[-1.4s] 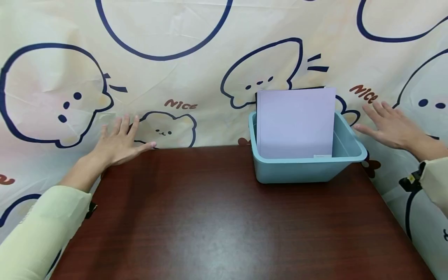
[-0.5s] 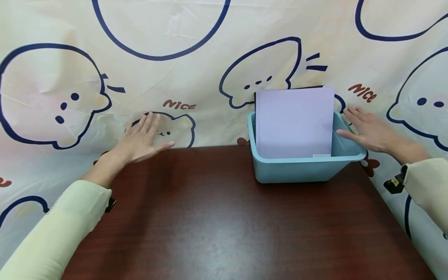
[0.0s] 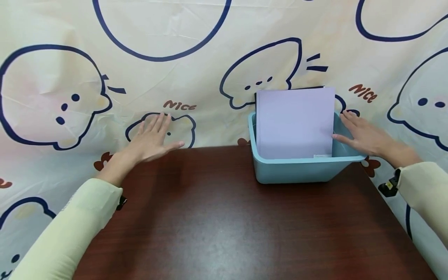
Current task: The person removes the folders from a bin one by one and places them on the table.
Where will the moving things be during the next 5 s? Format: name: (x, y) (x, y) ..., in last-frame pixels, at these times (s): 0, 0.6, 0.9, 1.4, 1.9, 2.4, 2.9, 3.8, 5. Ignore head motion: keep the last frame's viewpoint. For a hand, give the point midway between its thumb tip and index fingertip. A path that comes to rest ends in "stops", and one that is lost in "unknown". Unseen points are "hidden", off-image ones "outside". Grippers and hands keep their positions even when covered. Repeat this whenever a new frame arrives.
left hand: (172, 129) (192, 126) (203, 125) (219, 121) (235, 118) (246, 114) (254, 110) (266, 106) (269, 105)

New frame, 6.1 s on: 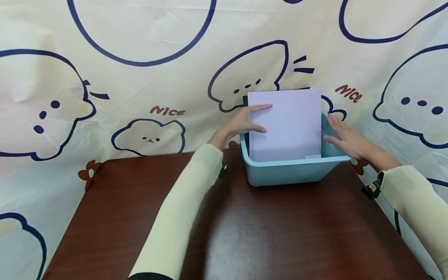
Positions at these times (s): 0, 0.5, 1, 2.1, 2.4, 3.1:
lavender folder: (285, 130) (286, 130) (286, 129) (278, 113) (275, 106) (267, 85)
left hand: (264, 119) (265, 120) (264, 119) (255, 102) (252, 95) (235, 76)

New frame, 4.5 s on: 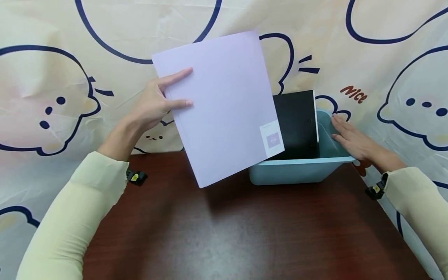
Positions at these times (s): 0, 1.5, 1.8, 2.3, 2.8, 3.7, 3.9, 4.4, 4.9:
lavender folder: (221, 106) (170, 149) (162, 157) (150, 168) (143, 178) (133, 186) (133, 186) (128, 189) (122, 190)
left hand: (188, 87) (135, 122) (131, 129) (123, 140) (120, 150) (112, 159) (109, 160) (104, 162) (101, 163)

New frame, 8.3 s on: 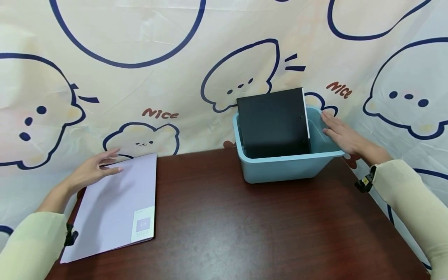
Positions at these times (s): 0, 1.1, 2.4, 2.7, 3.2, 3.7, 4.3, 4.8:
left hand: (118, 159) (154, 141) (196, 123) (204, 120) (216, 116) (228, 110) (236, 108) (238, 107)

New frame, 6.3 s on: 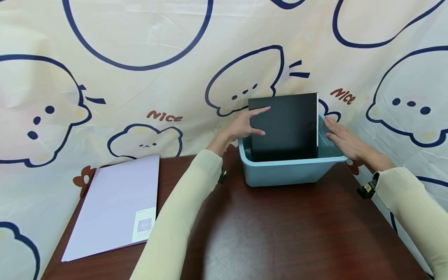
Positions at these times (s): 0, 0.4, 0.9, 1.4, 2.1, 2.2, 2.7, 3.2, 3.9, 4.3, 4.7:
black folder: (283, 132) (283, 132) (280, 130) (277, 127) (278, 122) (276, 120) (273, 115) (267, 108) (264, 100) (261, 93) (257, 85)
left hand: (263, 120) (262, 119) (258, 117) (258, 114) (256, 107) (254, 105) (248, 100) (239, 95) (232, 86) (226, 77) (217, 69)

